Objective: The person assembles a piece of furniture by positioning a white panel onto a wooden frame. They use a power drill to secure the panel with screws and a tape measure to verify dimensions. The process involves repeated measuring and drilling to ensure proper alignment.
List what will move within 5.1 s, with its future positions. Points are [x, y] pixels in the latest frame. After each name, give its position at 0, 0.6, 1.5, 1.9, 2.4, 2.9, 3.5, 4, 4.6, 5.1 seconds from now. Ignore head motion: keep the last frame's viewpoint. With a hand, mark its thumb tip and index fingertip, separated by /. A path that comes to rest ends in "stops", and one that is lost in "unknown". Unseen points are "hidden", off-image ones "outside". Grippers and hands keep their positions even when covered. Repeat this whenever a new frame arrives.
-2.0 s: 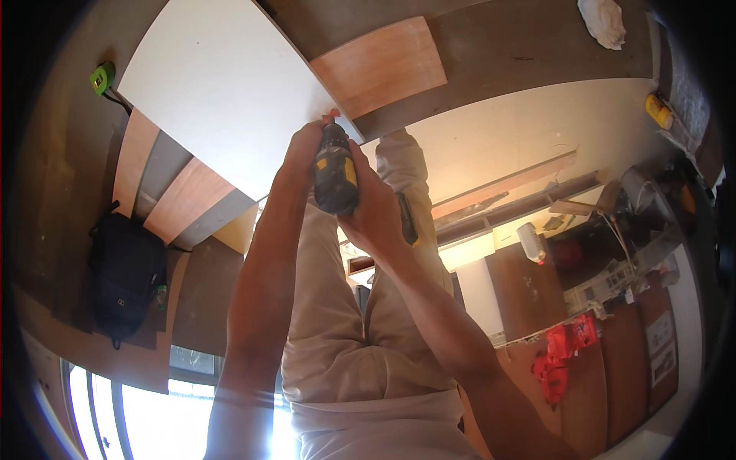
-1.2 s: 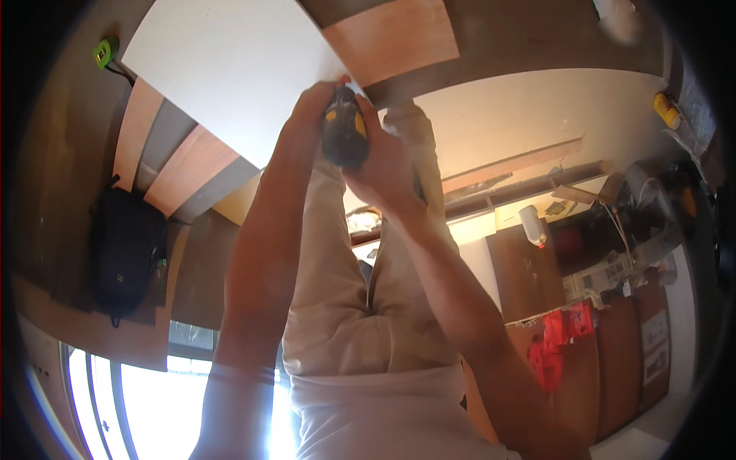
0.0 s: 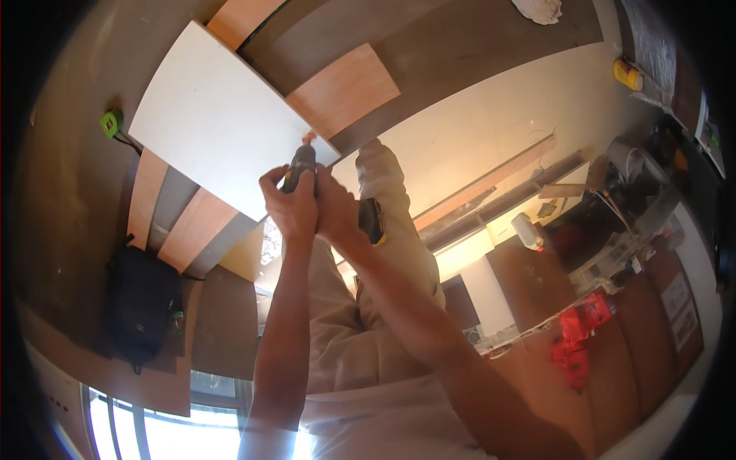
black and yellow cordless drill: [301, 172] [323, 190] [324, 188] [322, 185] [304, 169] [295, 168] [294, 170] [295, 169] [297, 168] [300, 165]
left hand: [306, 171]/[284, 170] [336, 195]/[310, 180] [337, 192]/[311, 180] [335, 190]/[309, 178] [306, 169]/[293, 160] [295, 158]/[288, 147] [297, 168]/[288, 154] [300, 166]/[290, 152] [300, 166]/[289, 152] [303, 161]/[293, 151]
right hand: [304, 202]/[319, 164] [320, 212]/[337, 175] [314, 213]/[331, 173] [314, 211]/[331, 171] [309, 201]/[319, 168] [297, 196]/[311, 169] [295, 201]/[309, 171] [297, 202]/[312, 166] [297, 202]/[312, 169] [297, 198]/[315, 159]

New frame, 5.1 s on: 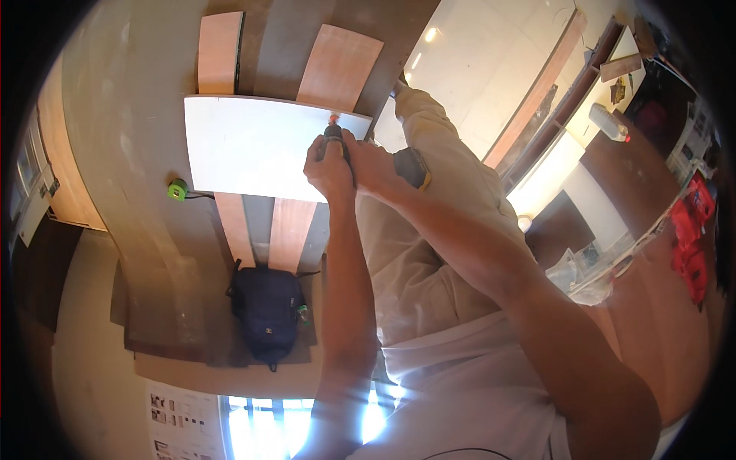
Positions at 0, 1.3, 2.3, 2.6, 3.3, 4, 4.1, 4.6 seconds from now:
black and yellow cordless drill: [333, 145] [336, 143] [344, 133] [342, 135] [350, 133] [364, 117] [361, 116] [353, 123]
left hand: [330, 142]/[322, 137] [337, 142]/[329, 137] [347, 127]/[333, 137] [344, 129]/[330, 143] [353, 131]/[336, 142] [359, 149]/[377, 135] [359, 146]/[375, 134] [347, 153]/[346, 152]
right hand: [345, 172]/[344, 134] [352, 171]/[348, 125] [354, 163]/[353, 120] [356, 166]/[355, 126] [367, 161]/[360, 124] [374, 139]/[376, 127] [376, 138]/[380, 127] [378, 130]/[378, 118]

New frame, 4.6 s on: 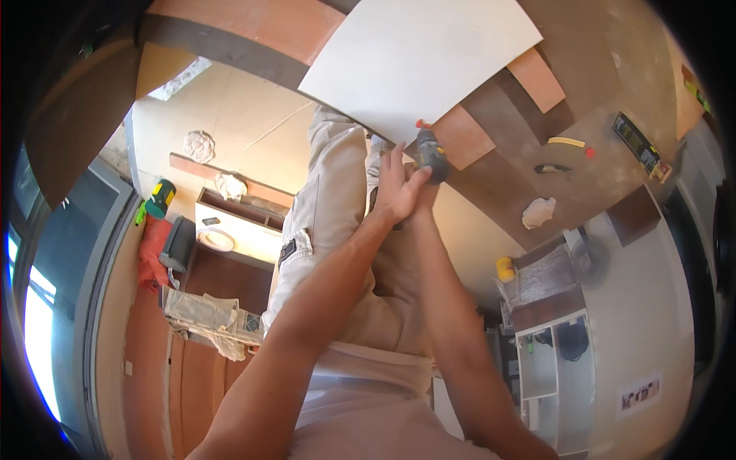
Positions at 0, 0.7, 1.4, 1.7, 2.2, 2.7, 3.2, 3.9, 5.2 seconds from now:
black and yellow cordless drill: [431, 160] [415, 138] stops
left hand: [429, 172]/[404, 144] [434, 150]/[411, 133] [430, 148]/[415, 137] [431, 147]/[417, 137] [431, 147]/[416, 136] [429, 150]/[414, 130] unknown
right hand: [406, 164]/[412, 163] [378, 153]/[426, 139] [377, 149]/[420, 138] [372, 142]/[413, 133] [385, 147]/[423, 137] [385, 153]/[424, 141] [387, 154]/[425, 143] [384, 148]/[421, 139] [376, 145]/[420, 138]

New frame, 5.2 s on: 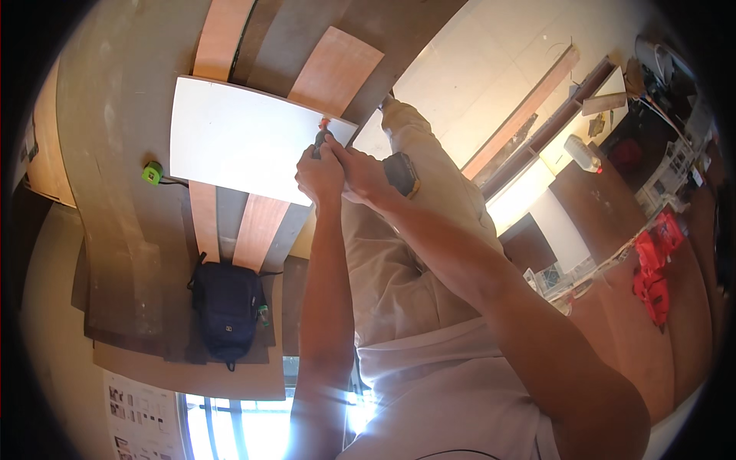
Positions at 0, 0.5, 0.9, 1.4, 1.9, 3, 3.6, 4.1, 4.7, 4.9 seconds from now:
black and yellow cordless drill: [320, 144] [320, 142] [320, 141] [321, 140] [321, 141] [320, 138] [320, 86] [323, 37] [318, 44] [318, 44]
green tape measure: [152, 172] [152, 172] [152, 172] [152, 172] [152, 172] [152, 172] [152, 172] [152, 172] [148, 169] [150, 194]
left hand: [325, 143]/[315, 148] [326, 142]/[315, 147] [328, 141]/[318, 147] [328, 140]/[321, 145] [326, 140]/[324, 145] [328, 133]/[325, 145] [325, 193]/[311, 186] [348, 248]/[349, 248] [150, 157]/[144, 159] [151, 183]/[139, 195]
right hand: [333, 180]/[328, 135] [334, 179]/[329, 134] [335, 179]/[329, 133] [334, 172]/[329, 134] [337, 176]/[330, 130] [337, 176]/[330, 130] [346, 94]/[303, 66] [350, 23]/[305, 22] [469, 178]/[470, 169] [418, 183]/[419, 169]

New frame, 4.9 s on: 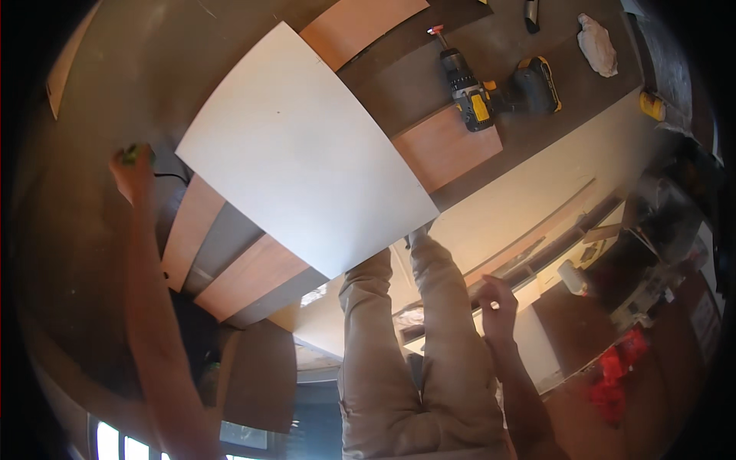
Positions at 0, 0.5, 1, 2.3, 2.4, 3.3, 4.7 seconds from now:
green tape measure: [137, 156] [432, 333] [474, 274] [475, 267] stops
left hand: [143, 145]/[121, 150] [405, 325]/[399, 293] [388, 203]/[380, 205] [403, 180]/[407, 168] [403, 179]/[405, 166] stops
right hand: [479, 293]/[484, 279] [392, 349]/[399, 287] [432, 258]/[430, 238] [442, 247]/[443, 232] [440, 247]/[441, 232] [440, 243]/[434, 230] [438, 239]/[434, 225]

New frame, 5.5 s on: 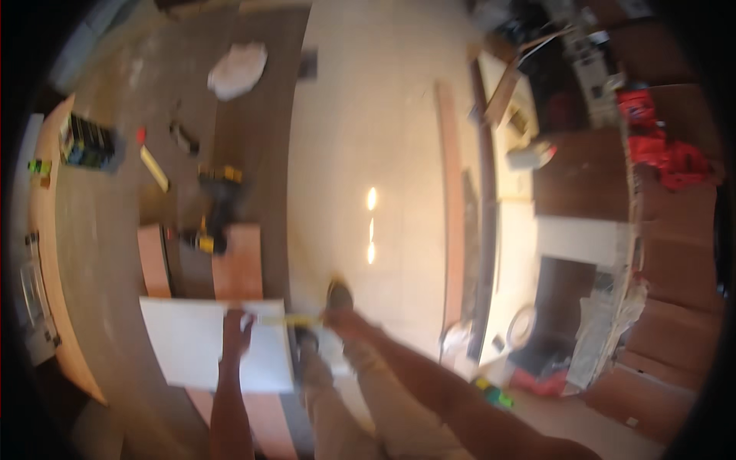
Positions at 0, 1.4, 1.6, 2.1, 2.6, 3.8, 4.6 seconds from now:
green tape measure: [331, 319] [499, 390] [478, 391] hidden hidden [521, 161] [539, 275]
dark brown wooden panel: [581, 175] [581, 175] [581, 175] [581, 175] [581, 175] [584, 181] [561, 172]
plastic jug with red cap: [530, 156] [530, 156] [530, 156] [530, 156] [530, 156] [530, 156] [546, 266]
left hand: [252, 320]/[246, 313] [513, 372]/[507, 367] [523, 357]/[522, 341] [589, 193]/[587, 191] [612, 174]/[594, 163] [614, 180]/[598, 172] [590, 162]/[583, 161]
right hand: [322, 324]/[319, 317] [490, 385]/[479, 380] [477, 393]/[470, 389] [380, 428]/[372, 429] [439, 393]/[429, 388] [525, 154]/[521, 150] [537, 268]/[534, 265]

